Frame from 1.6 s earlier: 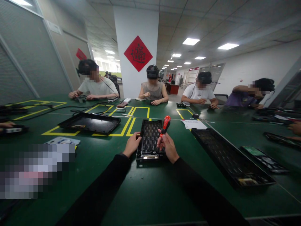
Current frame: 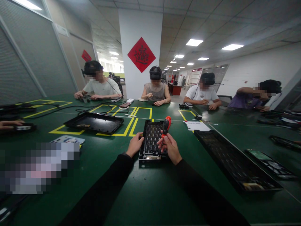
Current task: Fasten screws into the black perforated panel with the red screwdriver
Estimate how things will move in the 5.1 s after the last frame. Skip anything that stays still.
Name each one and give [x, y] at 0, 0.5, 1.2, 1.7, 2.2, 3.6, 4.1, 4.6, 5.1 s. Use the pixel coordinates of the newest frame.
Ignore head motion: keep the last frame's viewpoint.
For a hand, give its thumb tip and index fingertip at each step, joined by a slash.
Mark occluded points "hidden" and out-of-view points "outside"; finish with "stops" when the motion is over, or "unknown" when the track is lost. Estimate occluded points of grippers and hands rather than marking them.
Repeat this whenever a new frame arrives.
right hand: [166, 137]/[162, 134] [165, 137]/[162, 133] [167, 136]/[162, 134] [167, 136]/[162, 133] [164, 138]/[163, 134] [161, 141]/[162, 135] stops

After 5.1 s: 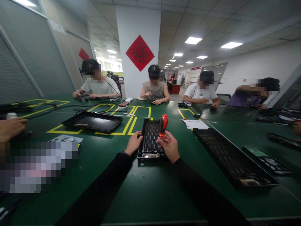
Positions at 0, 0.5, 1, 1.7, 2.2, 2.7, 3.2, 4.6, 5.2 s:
left hand: [142, 136]/[143, 132] [142, 136]/[143, 132] [142, 136]/[143, 132] [142, 136]/[143, 132] [142, 136]/[143, 132] [142, 136]/[143, 132] [142, 136]/[143, 132] [142, 136]/[143, 132] [158, 146]/[158, 153]

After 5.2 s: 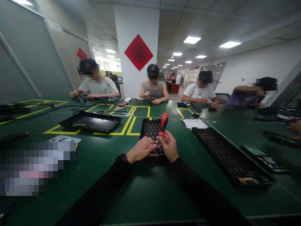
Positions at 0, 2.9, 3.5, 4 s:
red and black screwdriver: [162, 129] [133, 129] stops
black perforated panel: [151, 138] [232, 137] [223, 147] [222, 148]
black perforated panel: [225, 153] [195, 151] [156, 142] [153, 143]
small metallic connector board: [248, 180] [199, 174] [155, 161] [151, 162]
left hand: [157, 146]/[156, 153] [182, 155]/[184, 150] [141, 140]/[141, 132] [140, 137]/[139, 131]
right hand: [161, 138]/[162, 130] [248, 136]/[246, 141] [241, 148]/[240, 151] [239, 148]/[238, 152]

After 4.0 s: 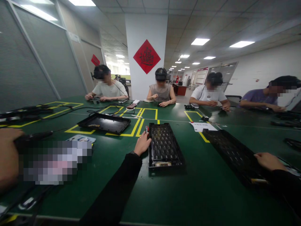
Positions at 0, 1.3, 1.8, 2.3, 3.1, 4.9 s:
small metallic connector board: [259, 181] hidden hidden [266, 181] stops
right hand: [255, 155]/[254, 159] [248, 172]/[257, 179] unknown

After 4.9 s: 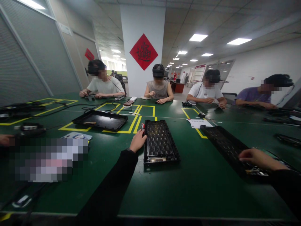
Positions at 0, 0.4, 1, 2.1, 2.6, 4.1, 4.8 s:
red and black screwdriver: [143, 127] [143, 127] [143, 127] [144, 129] [159, 124] [182, 135] [179, 133]
small metallic connector board: [255, 172] hidden hidden [232, 150] stops
small metallic connector board: [158, 159] [158, 159] [158, 159] [154, 147] stops
left hand: [145, 135]/[145, 130] [145, 135]/[145, 130] [146, 134]/[146, 130] [145, 133]/[144, 131] [152, 133]/[156, 130] [158, 142]/[160, 140] [164, 148]/[163, 148]

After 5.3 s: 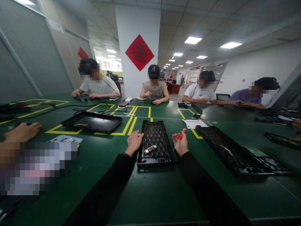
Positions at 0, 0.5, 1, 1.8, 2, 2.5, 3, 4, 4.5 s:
red and black screwdriver: [179, 137] [176, 139] [175, 138] [166, 136] [168, 136] [173, 134] [171, 134] [176, 133] [169, 135]
left hand: [143, 135]/[143, 133] [140, 139]/[143, 132] [139, 139]/[140, 130] [140, 138]/[140, 130] [140, 138]/[142, 131] [141, 139]/[145, 136] [151, 142]/[150, 140] [150, 141]/[150, 141] [152, 146]/[149, 147]
right hand: [181, 131]/[179, 135] [176, 132]/[175, 137] [176, 132]/[174, 137] [162, 138]/[162, 139] [165, 136]/[164, 137] [173, 132]/[171, 133] [172, 132]/[169, 133] [175, 135]/[176, 136] [170, 136]/[171, 135]

